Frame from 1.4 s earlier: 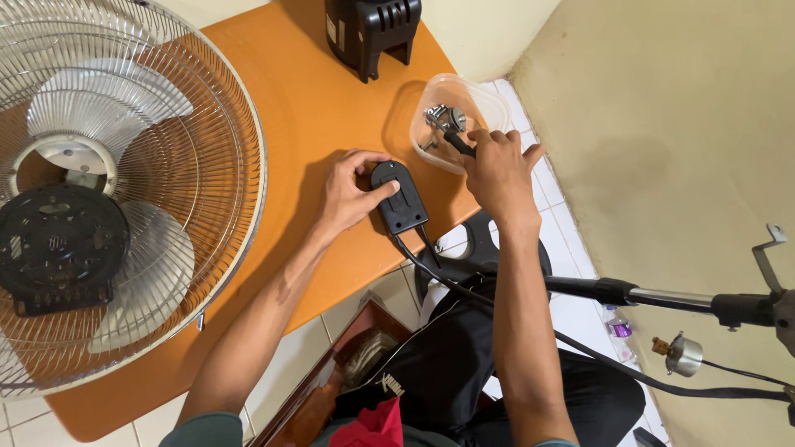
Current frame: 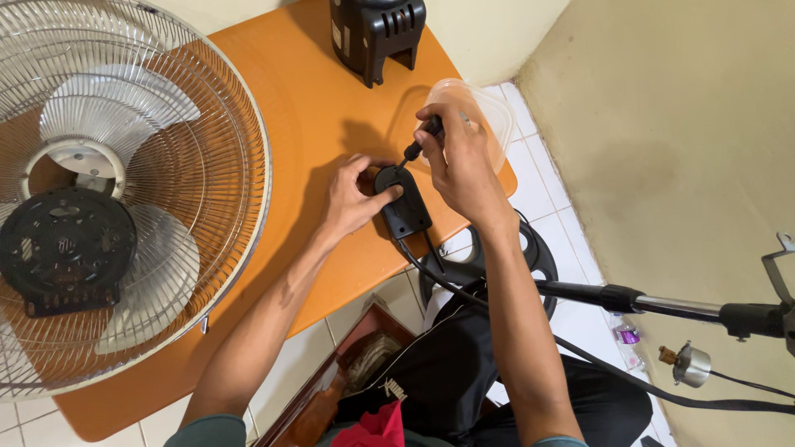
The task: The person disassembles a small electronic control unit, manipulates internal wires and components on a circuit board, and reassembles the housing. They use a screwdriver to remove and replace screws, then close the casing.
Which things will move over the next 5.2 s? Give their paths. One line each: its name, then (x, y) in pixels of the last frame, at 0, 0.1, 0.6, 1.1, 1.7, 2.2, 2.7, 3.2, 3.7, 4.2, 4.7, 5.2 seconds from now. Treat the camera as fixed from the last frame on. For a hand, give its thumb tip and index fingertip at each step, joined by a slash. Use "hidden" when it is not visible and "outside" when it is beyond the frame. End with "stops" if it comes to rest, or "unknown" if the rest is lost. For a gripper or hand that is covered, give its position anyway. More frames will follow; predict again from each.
black-handled screwdriver: (420, 142) (420, 142) (422, 142) (411, 144) (410, 136) (399, 137) (407, 149) stops
right hand: (417, 133)/(422, 119) (420, 132)/(422, 114) (434, 136)/(426, 98) (398, 155)/(402, 107) (389, 146)/(403, 96) (391, 146)/(393, 102) (404, 144)/(404, 109) (402, 146)/(405, 110) (388, 150)/(403, 129) (400, 146)/(410, 123) (396, 147)/(411, 129) (398, 159)/(395, 128)

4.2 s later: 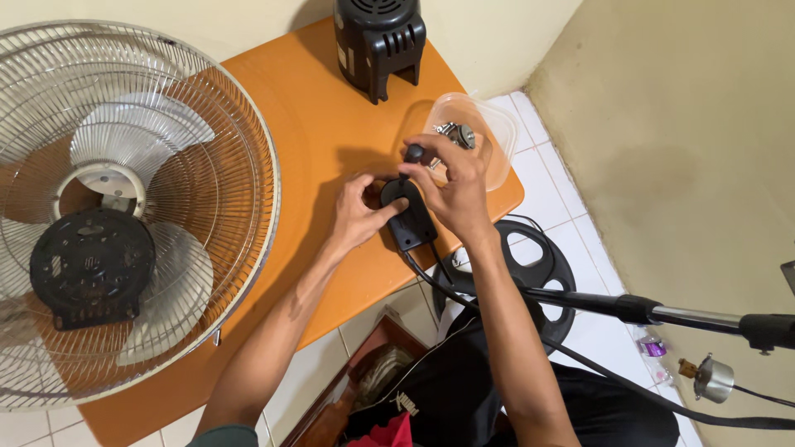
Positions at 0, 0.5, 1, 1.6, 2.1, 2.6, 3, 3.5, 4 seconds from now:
right hand: (403, 161)/(411, 138) (399, 162)/(413, 144) (401, 173)/(397, 144) (399, 170)/(408, 154) (407, 179)/(398, 147) (400, 178)/(393, 150) (395, 169)/(410, 148) (399, 177)/(399, 157) (403, 176)/(399, 157)

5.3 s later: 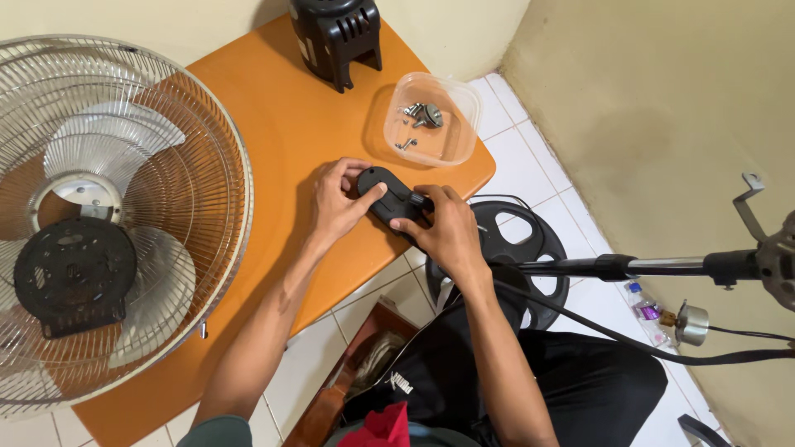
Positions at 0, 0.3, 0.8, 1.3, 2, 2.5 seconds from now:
clear plastic container of screws: (431, 119) (431, 119) (428, 123) (408, 129) stops
left hand: (382, 186)/(367, 168) (380, 196)/(359, 183) (376, 150)/(396, 146) (369, 119)/(369, 121) (375, 127)/(371, 118) (374, 133)/(374, 124)
right hand: (390, 228)/(419, 193) (404, 233)/(446, 159) (406, 227)/(437, 152) (413, 229)/(423, 155) (414, 228)/(423, 160) (416, 230)/(424, 163)

